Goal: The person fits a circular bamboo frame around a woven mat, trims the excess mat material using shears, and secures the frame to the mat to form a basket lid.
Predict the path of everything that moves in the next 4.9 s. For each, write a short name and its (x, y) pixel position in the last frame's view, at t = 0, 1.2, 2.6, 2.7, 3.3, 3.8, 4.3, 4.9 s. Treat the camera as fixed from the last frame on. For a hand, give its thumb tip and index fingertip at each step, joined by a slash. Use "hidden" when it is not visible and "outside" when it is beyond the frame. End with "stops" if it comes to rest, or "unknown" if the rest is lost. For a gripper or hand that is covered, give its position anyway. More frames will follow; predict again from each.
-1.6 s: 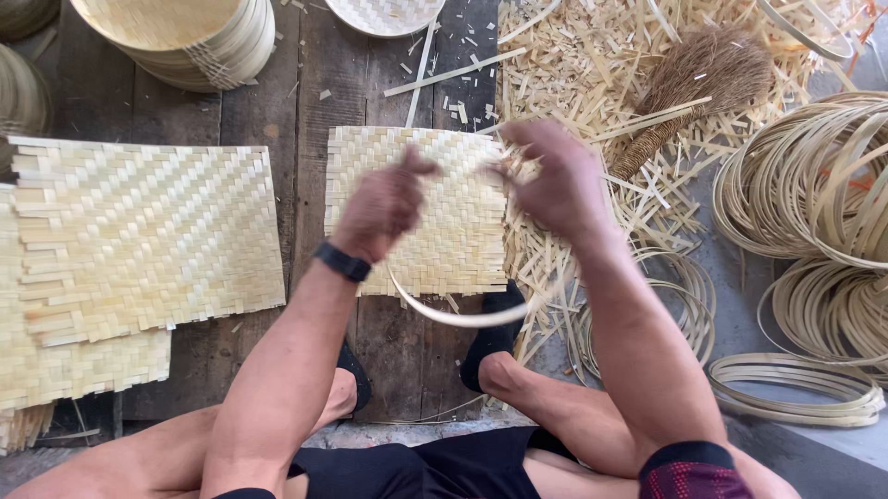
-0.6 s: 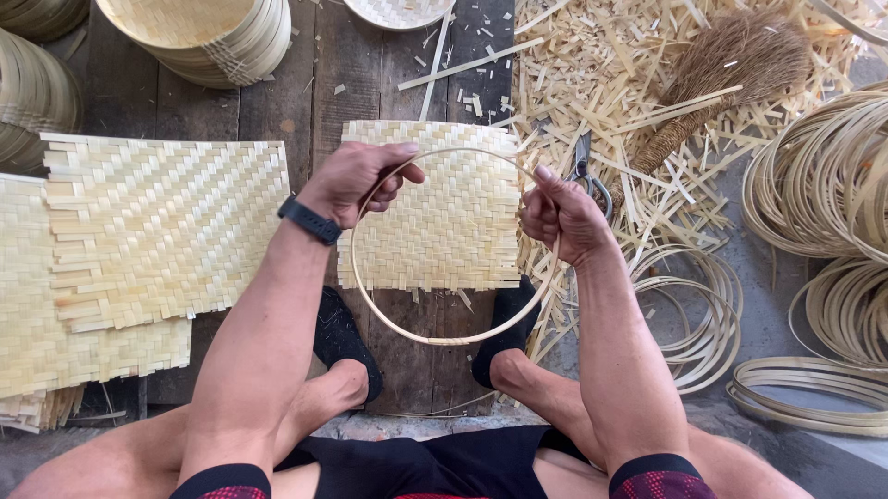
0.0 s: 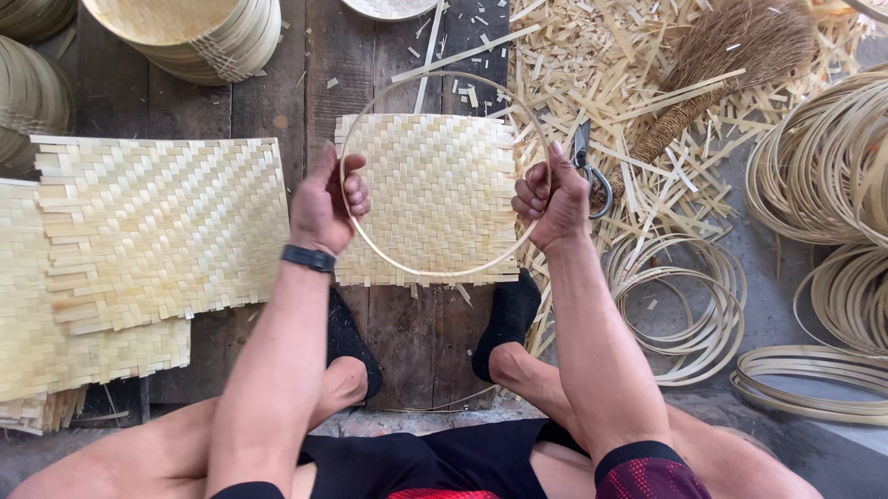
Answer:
thin bamboo hoop: (445, 173) (422, 209) (412, 208) (412, 205) (419, 206) (420, 192) (415, 202) (414, 209)
woven bamboo mat: (427, 198) (427, 198) (427, 198) (427, 198) (416, 193) (419, 179) (415, 193) (415, 204)
left hand: (326, 141)/(357, 163) (350, 214)/(343, 203) (342, 220)/(335, 210) (342, 219)/(336, 209) (414, 137)/(411, 138) (415, 124)/(412, 126) (417, 123)/(399, 145) (415, 127)/(398, 152)
right hand: (561, 142)/(545, 181) (491, 204)/(498, 199) (482, 196)/(489, 192) (467, 191)/(480, 175) (384, 277)/(388, 226) (403, 189)/(405, 169) (437, 131)/(443, 132) (448, 133)/(463, 144)

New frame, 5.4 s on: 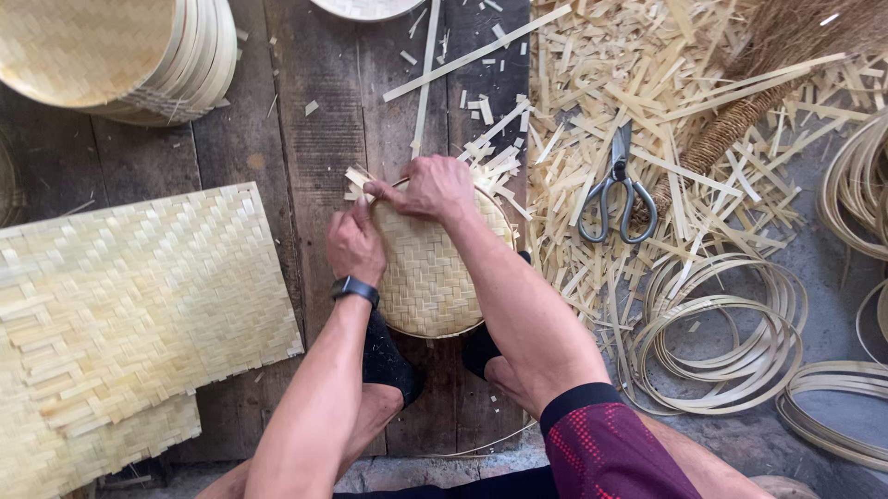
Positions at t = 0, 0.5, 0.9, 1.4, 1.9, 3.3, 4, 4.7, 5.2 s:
thin bamboo hoop: (437, 256) (436, 252) (439, 230) (419, 254) (464, 237) (469, 230) (453, 248) (476, 253) (466, 256)
woven bamboo mat: (434, 254) (436, 252) (439, 230) (419, 254) (464, 237) (472, 230) (453, 248) (476, 253) (466, 256)
round wooden mold with block base: hidden hidden hidden hidden (467, 239) (482, 230) (455, 247) (479, 254) (470, 257)
metal shears: (617, 186) (617, 186) (617, 186) (617, 186) (617, 186) (602, 185) (592, 273) (557, 223) (558, 226)
left hand: (361, 199)/(367, 211) (359, 190)/(370, 219) (334, 210)/(337, 230) (322, 230)/(349, 240) (369, 219)/(387, 216) (505, 286)/(504, 205) (499, 260)/(441, 196) (517, 283)/(481, 209) (493, 302)/(497, 218)
right hand: (368, 192)/(417, 196) (422, 147)/(435, 135) (684, 278)/(699, 275) (490, 261)/(505, 263) (569, 244)/(548, 237) (607, 222)/(624, 218) (581, 283)/(601, 293) (567, 235)/(596, 221) (578, 230)/(588, 226)

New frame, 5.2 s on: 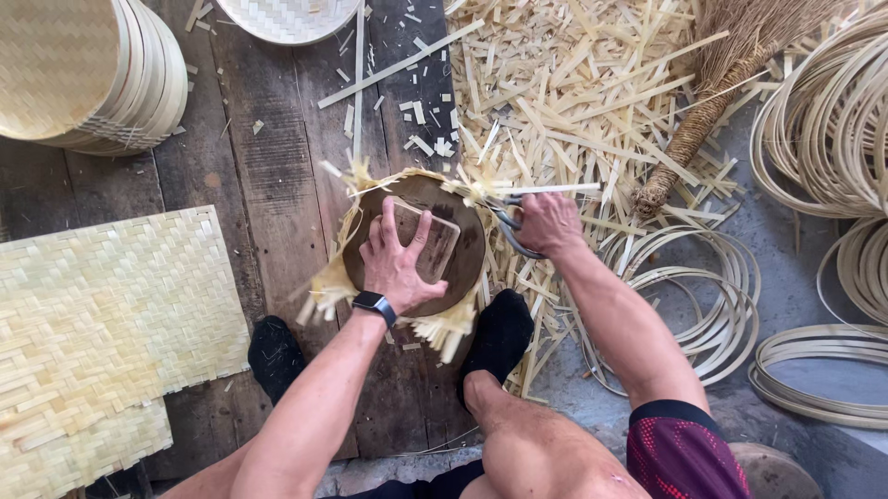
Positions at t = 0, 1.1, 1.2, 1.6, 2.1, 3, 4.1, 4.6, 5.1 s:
round wooden mold with block base: (413, 247) (412, 252) (414, 254) (412, 258) (403, 261) (400, 258) (401, 258) stops
metal shears: (505, 215) (493, 209) (490, 208) (487, 214) (490, 213) (484, 214) (491, 211) (478, 208) (468, 207)
left hand: (442, 288)/(430, 208) (453, 274)/(425, 212) (452, 281)/(430, 216) (441, 299)/(445, 234) (428, 308)/(446, 240) (436, 298)/(425, 220) (450, 277)/(422, 215) (443, 301)/(446, 235) (428, 311)/(455, 258)
right hand: (522, 216)/(534, 212) (512, 211)/(532, 183) (513, 203)/(524, 190) (510, 230)/(521, 194) (507, 209)/(522, 202) (503, 220)/(508, 196) (507, 211)/(521, 197) (510, 204)/(513, 184) (512, 212)/(502, 177)

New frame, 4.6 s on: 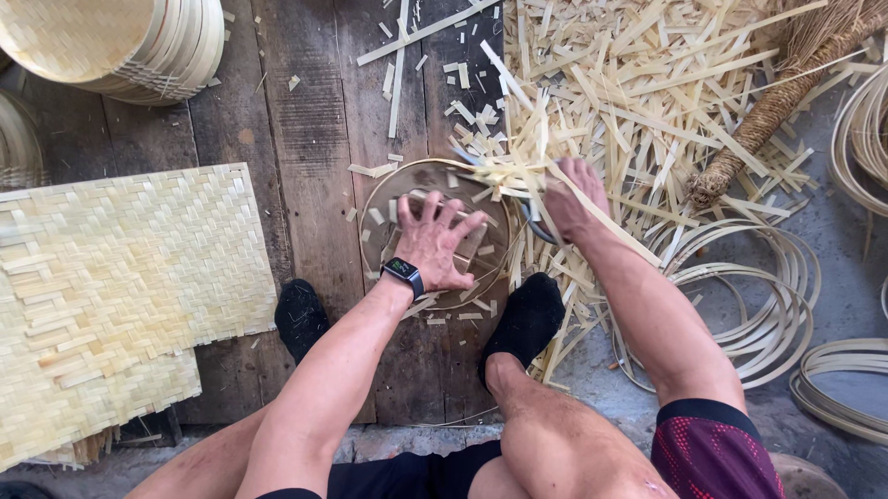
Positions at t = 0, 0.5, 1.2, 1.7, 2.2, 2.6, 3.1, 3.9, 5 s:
thin bamboo hoop: (434, 236) (434, 238) (420, 211) (421, 211) (434, 220) (444, 231) (441, 234) (440, 210) (463, 183)
round wooden mold with block base: (434, 236) (434, 238) (420, 210) (422, 211) (435, 224) (445, 233) (441, 237) (439, 212) (477, 198)
metal shears: (513, 187) (504, 186) (620, 264) (691, 71) (592, 164) stops
left hand: (468, 282)/(478, 213) (452, 290)/(485, 238) (475, 223)/(442, 172) (472, 226)/(443, 168) (442, 149)/(430, 142) (467, 155)/(454, 153) (376, 217)/(374, 216) (408, 266)/(414, 265) (412, 223)/(410, 189)
right hand: (548, 185)/(554, 164) (550, 195)/(543, 156) (605, 282)/(616, 280) (673, 94)/(705, 100) (532, 208)/(539, 200) (513, 206)/(516, 214) (508, 244)/(507, 241) (499, 250)/(497, 251) (452, 246)/(535, 160)

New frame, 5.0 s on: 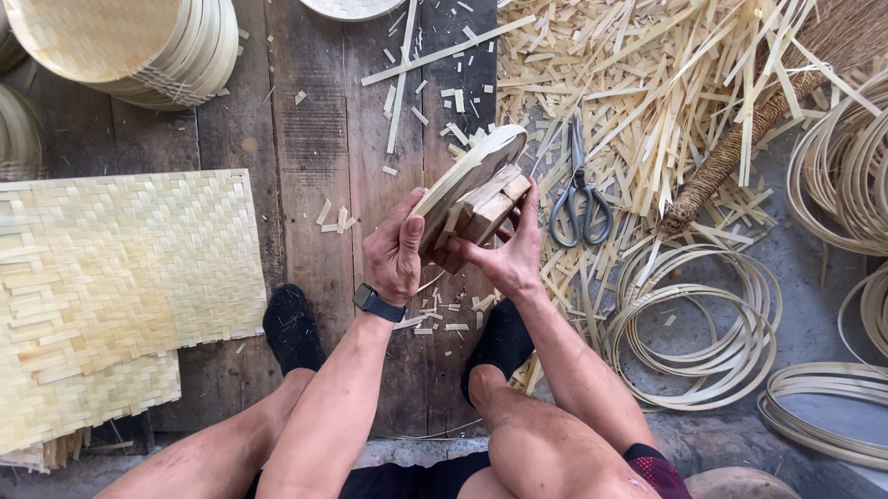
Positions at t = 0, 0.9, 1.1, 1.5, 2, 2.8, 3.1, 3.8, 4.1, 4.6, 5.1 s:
thin bamboo hoop: (462, 190) (334, 212) (373, 214) (414, 219) (428, 192) outside outside outside stops
woven bamboo mat: (458, 180) (334, 212) (373, 214) (414, 219) (428, 192) outside outside outside stops
round wooden mold with block base: (475, 202) (454, 218) (474, 238) (437, 240) (437, 240) (437, 240) (437, 240) (437, 240) (437, 240) hidden hidden
woven bamboo mat: (122, 272) (122, 272) (122, 272) (122, 272) (122, 272) (122, 272) (122, 272) (143, 258) (143, 229) (430, 224) (437, 230)
left hand: (414, 220)/(413, 191) (225, 158)/(263, 170) (290, 159)/(312, 166) (386, 152)/(361, 140) (421, 279)/(435, 254) (132, 60)/(138, 39) (131, 60)/(144, 44) (148, 310)/(145, 348) (149, 284)/(157, 295) (426, 300)/(448, 278) (370, 241)/(359, 234)
right hand: (449, 246)/(529, 173) (506, 230)/(468, 221) (513, 254)/(496, 247) (507, 281)/(514, 270) (492, 292)/(499, 280) (495, 289)/(506, 279) (496, 289)/(508, 278) (488, 286)/(500, 276) (485, 281)/(494, 274) (544, 239)/(526, 237) (507, 240)/(513, 228)

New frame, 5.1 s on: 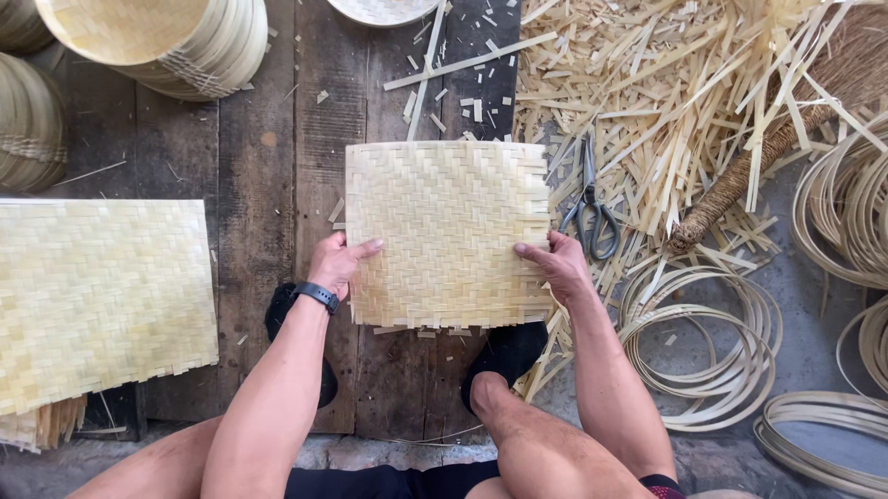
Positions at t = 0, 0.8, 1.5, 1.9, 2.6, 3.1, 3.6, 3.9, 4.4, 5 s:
woven bamboo mat: (447, 234) (442, 222) (433, 205) (429, 208) (429, 216) stops
thin bamboo hoop: hidden hidden hidden (699, 345) (802, 320) (568, 350) (450, 371) (437, 274) (422, 235) (417, 185)
left hand: (381, 240)/(370, 234) (424, 302)/(446, 255) (424, 301)/(445, 251) (417, 303)/(436, 251) (416, 295)/(437, 244) (503, 257)/(507, 218) (379, 178)/(384, 256) (317, 158)/(358, 199) (333, 145)/(337, 176) (305, 157)/(319, 185)
right hand: (515, 247)/(521, 236) (507, 244)/(514, 229) (511, 238)/(519, 231) (654, 308)/(671, 319) (730, 321)/(739, 320) (575, 259)/(604, 227) (412, 268)/(408, 261) (499, 172)/(507, 167) (544, 179)/(515, 206) (537, 183)/(506, 193)

